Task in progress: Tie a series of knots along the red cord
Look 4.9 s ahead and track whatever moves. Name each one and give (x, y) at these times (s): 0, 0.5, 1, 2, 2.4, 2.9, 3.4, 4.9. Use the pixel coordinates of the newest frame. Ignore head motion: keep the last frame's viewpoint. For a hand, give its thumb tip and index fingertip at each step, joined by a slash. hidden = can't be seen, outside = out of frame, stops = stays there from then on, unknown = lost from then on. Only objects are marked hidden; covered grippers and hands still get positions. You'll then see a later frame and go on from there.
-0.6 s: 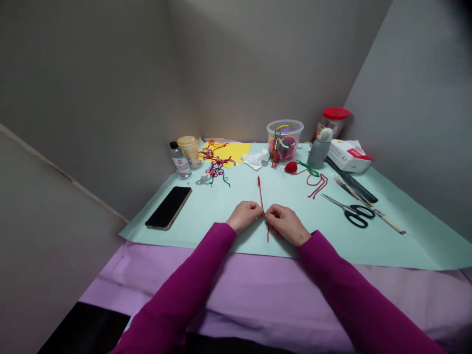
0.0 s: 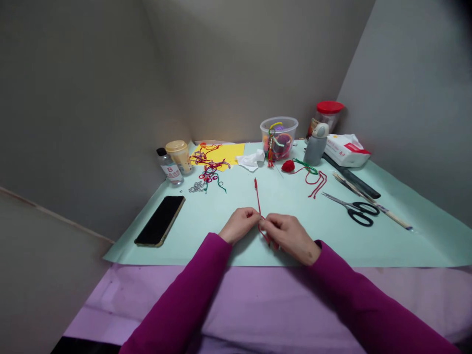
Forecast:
left hand: (260, 218)/(260, 224) (261, 218)/(260, 225) (257, 219)/(257, 226) (261, 209)/(263, 220) (262, 215)/(259, 225) (261, 218)/(259, 226) (261, 219)/(260, 225) (259, 209)/(263, 220)
right hand: (265, 223)/(268, 232) (264, 219)/(266, 222) (263, 218)/(267, 222) (264, 220)/(268, 221) (265, 221)/(267, 223) (266, 228)/(267, 234) (265, 218)/(263, 219) (265, 220)/(266, 220)

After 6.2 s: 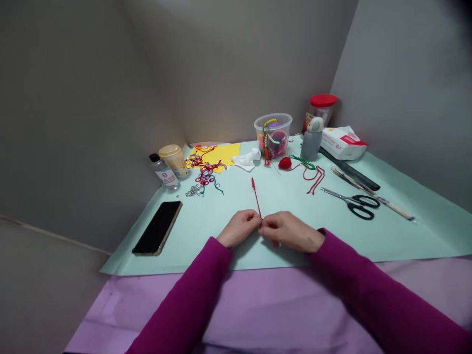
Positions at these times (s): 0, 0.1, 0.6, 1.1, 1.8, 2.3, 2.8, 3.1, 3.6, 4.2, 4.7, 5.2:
left hand: (261, 220)/(259, 227) (262, 221)/(260, 227) (259, 221)/(258, 227) (256, 221)/(257, 227) (258, 209)/(260, 222) (262, 217)/(259, 227) (262, 223)/(262, 230) (263, 222)/(261, 229) (263, 222)/(262, 228) (262, 226)/(262, 234) (253, 209)/(258, 219) (260, 219)/(257, 228)
right hand: (266, 229)/(270, 237) (269, 217)/(271, 223) (265, 222)/(267, 224) (263, 221)/(267, 224) (263, 222)/(267, 223) (265, 222)/(268, 223) (272, 223)/(275, 228) (266, 239)/(272, 247) (265, 224)/(266, 225) stops

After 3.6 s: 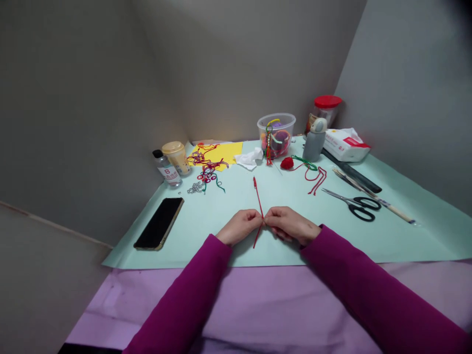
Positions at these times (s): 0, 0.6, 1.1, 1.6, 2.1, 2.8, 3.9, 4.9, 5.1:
left hand: (264, 221)/(263, 227) (263, 224)/(263, 232) (255, 208)/(259, 217) (261, 217)/(258, 226) (262, 221)/(260, 228) (263, 221)/(262, 228) (259, 208)/(260, 217) (262, 220)/(257, 227) (260, 222)/(257, 228)

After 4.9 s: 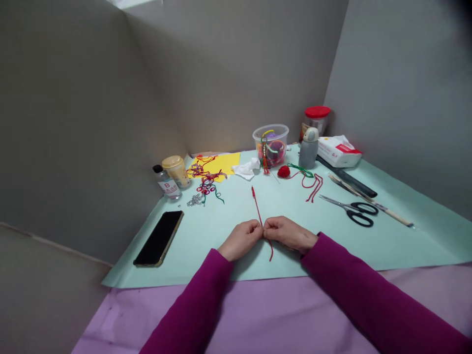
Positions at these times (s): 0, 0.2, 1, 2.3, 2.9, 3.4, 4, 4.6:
right hand: (265, 234)/(268, 236) (270, 233)/(271, 240) (263, 235)/(263, 232) (265, 235)/(269, 234) (265, 234)/(271, 235) (266, 236)/(270, 238) (265, 247)/(270, 254) (267, 234)/(269, 236)

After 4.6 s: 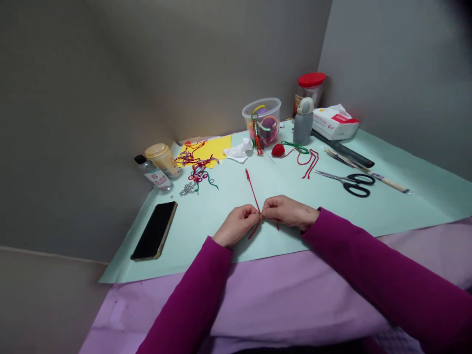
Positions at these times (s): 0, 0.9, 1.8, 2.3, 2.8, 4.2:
left hand: (261, 216)/(257, 222) (270, 226)/(266, 236) (259, 215)/(256, 223) (259, 216)/(258, 223) (260, 218)/(257, 223) (265, 224)/(264, 233)
right hand: (263, 216)/(266, 217) (264, 217)/(269, 218) (265, 218)/(267, 219) (266, 229)/(271, 237) (264, 215)/(263, 216) (265, 217)/(272, 217)

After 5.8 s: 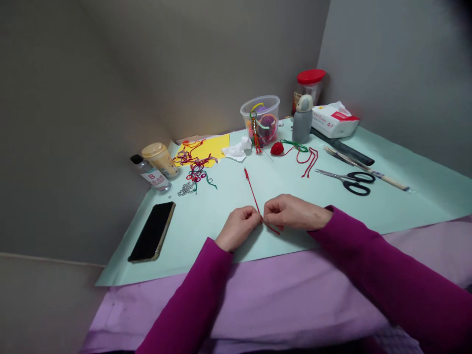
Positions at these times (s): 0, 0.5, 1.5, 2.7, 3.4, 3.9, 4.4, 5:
right hand: (270, 221)/(274, 226) (265, 212)/(270, 219) (265, 216)/(267, 220) (267, 218)/(272, 220) (270, 225)/(275, 232) (268, 212)/(268, 210) (263, 221)/(264, 223) (263, 222)/(265, 223)

